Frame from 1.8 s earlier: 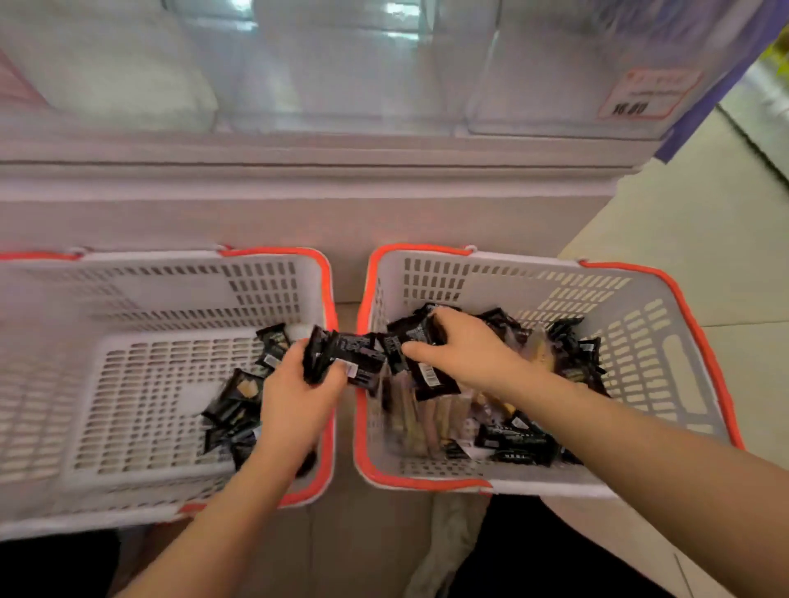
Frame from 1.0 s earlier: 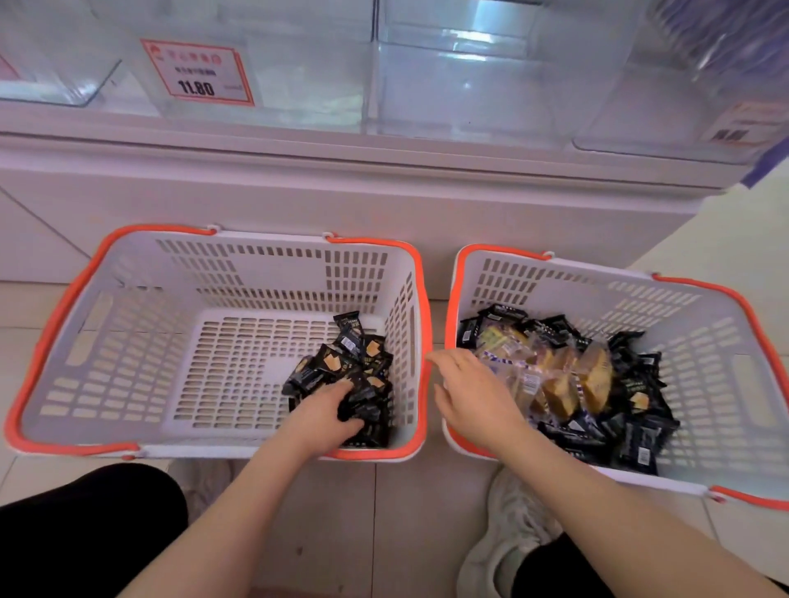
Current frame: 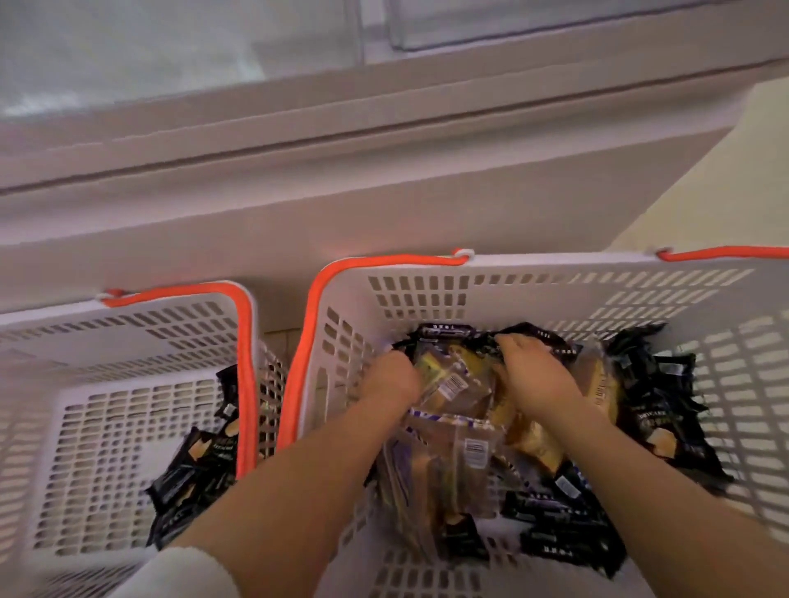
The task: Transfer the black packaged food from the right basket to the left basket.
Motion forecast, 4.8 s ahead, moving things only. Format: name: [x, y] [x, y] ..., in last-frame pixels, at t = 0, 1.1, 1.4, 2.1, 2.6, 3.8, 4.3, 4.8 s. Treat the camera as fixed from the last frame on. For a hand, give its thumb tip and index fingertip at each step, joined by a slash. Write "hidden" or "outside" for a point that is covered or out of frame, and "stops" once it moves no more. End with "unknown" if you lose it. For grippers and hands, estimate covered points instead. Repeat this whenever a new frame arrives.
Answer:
bunch of black snack packets: [432, 338] [458, 348] [461, 350] [384, 361] [85, 511] hidden hidden hidden
bunch of black snack packets: [533, 338] [519, 344] [508, 355] [484, 361] [151, 501] hidden hidden hidden
bunch of black snack packets: hidden hidden hidden hidden hidden [520, 533] [539, 528] [529, 517]
left hand: [408, 369]/[397, 376] [450, 357]/[448, 325] [448, 358]/[448, 329] [396, 384]/[373, 323] [109, 523]/[105, 510] [439, 490]/[468, 459] [473, 542]/[457, 529] [487, 530]/[469, 499]
right hand: [498, 357]/[495, 331] [520, 350]/[529, 319] [507, 367]/[517, 332] [457, 373]/[468, 342] [117, 558]/[164, 499] [563, 510]/[561, 489] [544, 550]/[544, 501] [550, 521]/[543, 486]

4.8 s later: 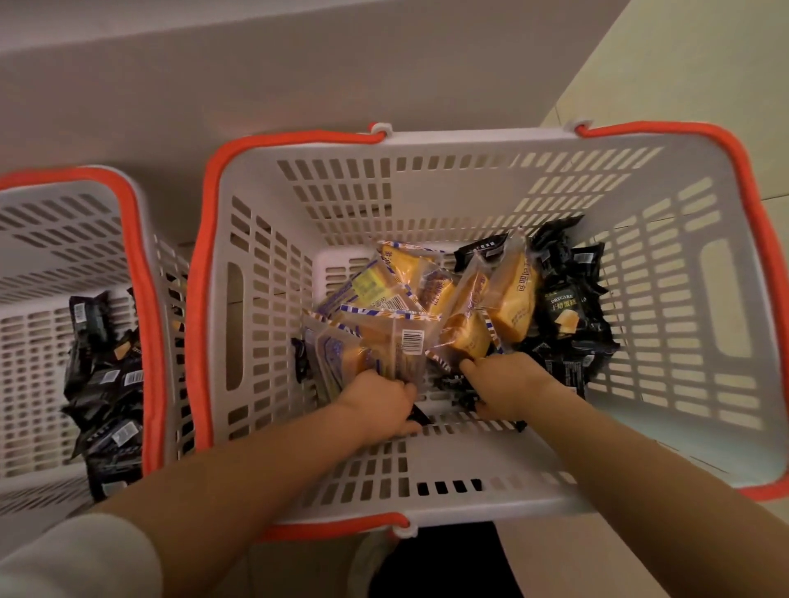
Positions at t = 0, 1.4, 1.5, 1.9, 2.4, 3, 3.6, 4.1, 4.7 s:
bunch of black snack packets: [454, 395] [419, 332] [424, 326] [433, 333] [391, 340] outside [69, 463] hidden hidden
bunch of black snack packets: hidden [557, 379] [557, 379] [534, 377] [498, 370] outside [31, 448] hidden hidden
left hand: [417, 410]/[403, 388] [444, 345]/[427, 316] [442, 341]/[427, 312] [437, 365]/[428, 295] [406, 378]/[396, 299] outside [95, 486]/[77, 423] [325, 403]/[344, 376] [442, 386]/[452, 378]
right hand: [472, 397]/[468, 369] [421, 347]/[427, 331] [436, 344]/[442, 327] [540, 363]/[520, 337] [475, 360]/[487, 325] outside/[12, 412] [71, 452]/[69, 429] [444, 378]/[456, 381] [543, 361]/[540, 347]

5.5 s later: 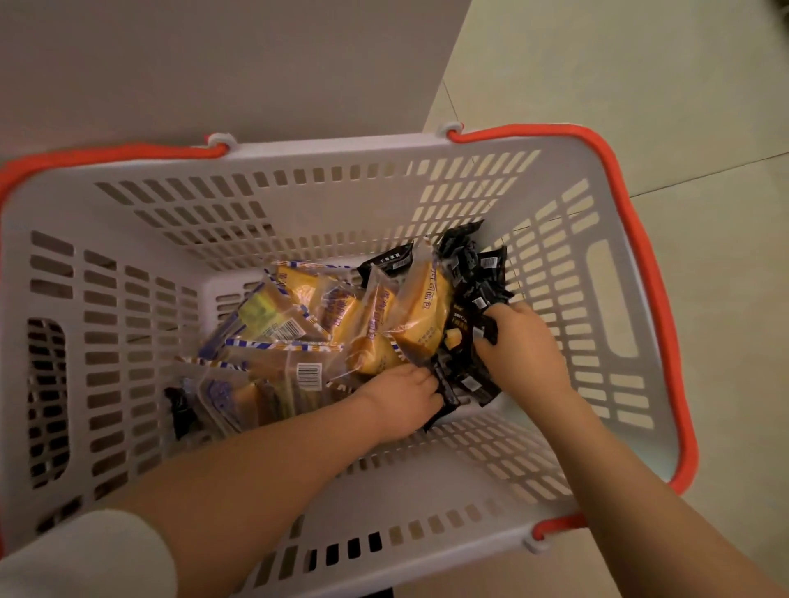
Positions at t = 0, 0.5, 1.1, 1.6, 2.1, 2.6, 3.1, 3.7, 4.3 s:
bunch of black snack packets: [444, 395] [427, 394] [310, 366] outside [26, 495] hidden hidden hidden hidden
bunch of black snack packets: [478, 327] [473, 321] [443, 339] outside outside hidden hidden hidden hidden
bunch of black snack packets: hidden hidden hidden hidden hidden [488, 305] [488, 305] [488, 305] [468, 287]
wrapped bread with barcode: [290, 376] [290, 376] [290, 376] [290, 376] [290, 376] [282, 417] [339, 411] [353, 411] [353, 411]
wrapped yellow bread slice: [422, 308] [422, 308] [422, 308] [422, 308] [422, 308] [422, 308] [422, 308] [419, 346] [414, 349]
left hand: [423, 399]/[437, 382] [395, 399]/[416, 391] [303, 404]/[289, 354] outside outside outside [192, 382]/[200, 364] [253, 405]/[247, 368] [392, 286]/[376, 255]
right hand: [478, 331]/[483, 318] [452, 344]/[483, 317] [423, 374]/[438, 337] outside outside [187, 368]/[189, 346] [288, 380]/[283, 349] [404, 317]/[424, 288] [460, 293]/[456, 288]

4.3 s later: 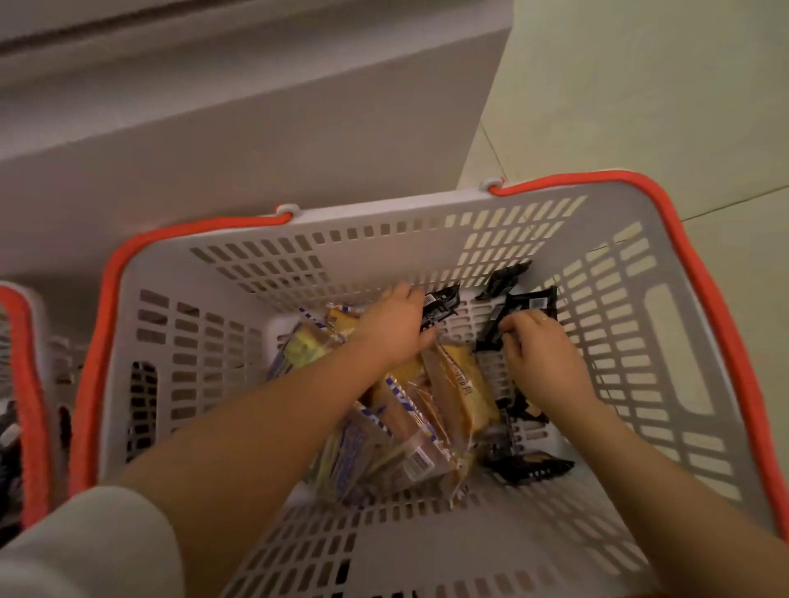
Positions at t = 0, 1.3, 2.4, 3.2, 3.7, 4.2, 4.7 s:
bunch of black snack packets: [438, 306] [442, 336] outside hidden hidden hidden hidden
bunch of black snack packets: [515, 321] [513, 397] outside hidden hidden hidden hidden
bunch of black snack packets: hidden hidden hidden hidden [496, 458] [514, 417] [490, 385]
wrapped yellow bread slice: [466, 388] [466, 388] [466, 388] [466, 388] [466, 388] [467, 378] [448, 326]
left hand: [437, 322]/[421, 292] [437, 345]/[439, 308] outside outside [383, 452]/[386, 441] [458, 414]/[470, 406] [500, 403]/[489, 388]
right hand: [506, 328]/[502, 323] [504, 429]/[506, 369] outside outside/[11, 594] [494, 438]/[514, 435] [509, 420]/[532, 399] [491, 402]/[489, 392]

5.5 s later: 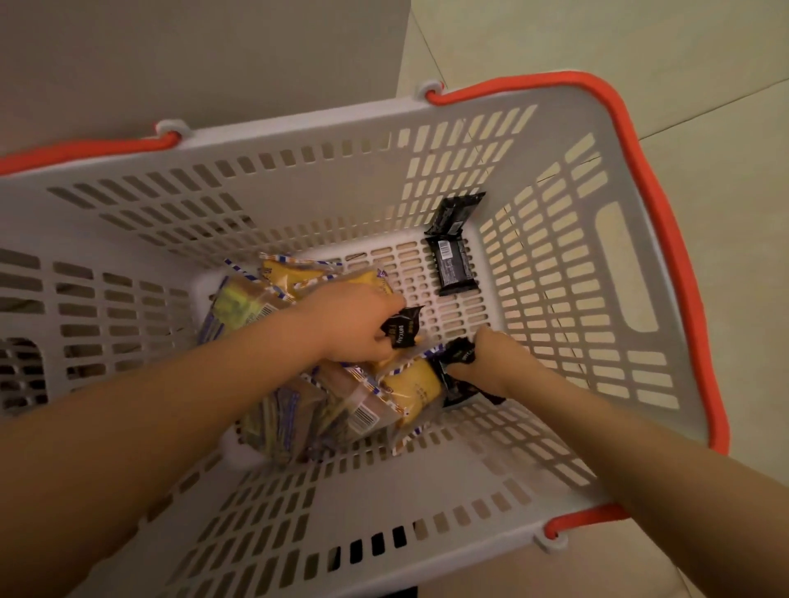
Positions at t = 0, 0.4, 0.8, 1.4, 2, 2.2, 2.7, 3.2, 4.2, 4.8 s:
bunch of black snack packets: [401, 327] [377, 279] [388, 258] [349, 256] [366, 255] [358, 253] [267, 266] outside hidden hidden
black snack packet: [466, 370] [459, 347] [421, 263] hidden hidden hidden hidden hidden hidden hidden
pair of black snack packets: [452, 244] [452, 244] [452, 244] [450, 240] [457, 221] [461, 216] [434, 230] outside hidden hidden
left hand: [391, 333]/[392, 314] [382, 285]/[383, 268] [381, 239]/[390, 234] [366, 276]/[336, 233] [375, 276]/[358, 231] [370, 273]/[353, 234] [274, 263]/[258, 242] outside outside outside
right hand: [447, 367]/[472, 347] [437, 345]/[460, 325] [400, 250]/[405, 241] [465, 247]/[464, 246] [443, 218]/[456, 216] [441, 211]/[471, 218] [417, 215]/[443, 198] outside outside outside

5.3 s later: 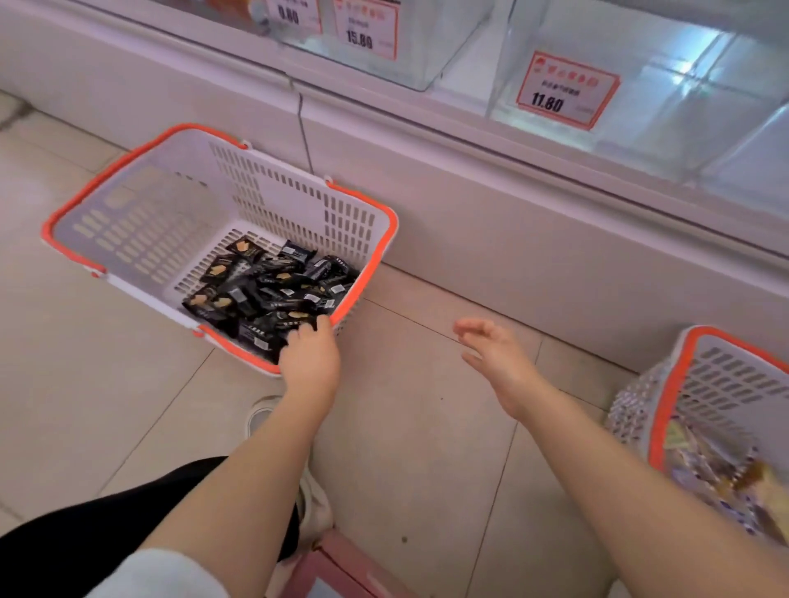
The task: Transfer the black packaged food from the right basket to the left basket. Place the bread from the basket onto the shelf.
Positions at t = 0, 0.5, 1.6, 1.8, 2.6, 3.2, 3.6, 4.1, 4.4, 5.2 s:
white basket with orange handles: [224, 247] [316, 291] stops
white basket with orange handles: [721, 450] outside [588, 423] stops
wrapped bread with green label: [669, 436] [669, 436] [669, 436] [669, 436] [488, 377] [495, 390] [514, 432] [512, 430] [512, 430] hidden
wrapped bread with barcode: [712, 555] [712, 555] [712, 555] [521, 461] [616, 472] [662, 470] [662, 470] [662, 470] [662, 470] hidden
wrapped yellow bread slice: [767, 499] [767, 499] [767, 499] [767, 499] [767, 499] [767, 499] [634, 414] [637, 403] [637, 403] hidden
wrapped yellow bread slice: hidden hidden [524, 368] [524, 368] [524, 368] [510, 380] [535, 428] [535, 428] [535, 428] hidden
left hand: [315, 339]/[316, 319] [655, 456]/[635, 439] [481, 381]/[488, 343] [529, 406]/[533, 385] [520, 419]/[502, 408] [518, 388]/[496, 363] [533, 444]/[538, 421] [522, 400]/[524, 391] [585, 324]/[595, 318] outside
right hand: [463, 336]/[453, 324] [732, 546]/[711, 511] [520, 489]/[519, 485] [565, 434]/[569, 431] [648, 466]/[656, 416] [550, 447]/[539, 434] [626, 468]/[625, 454] [593, 436]/[582, 422] [696, 370]/[680, 356] outside

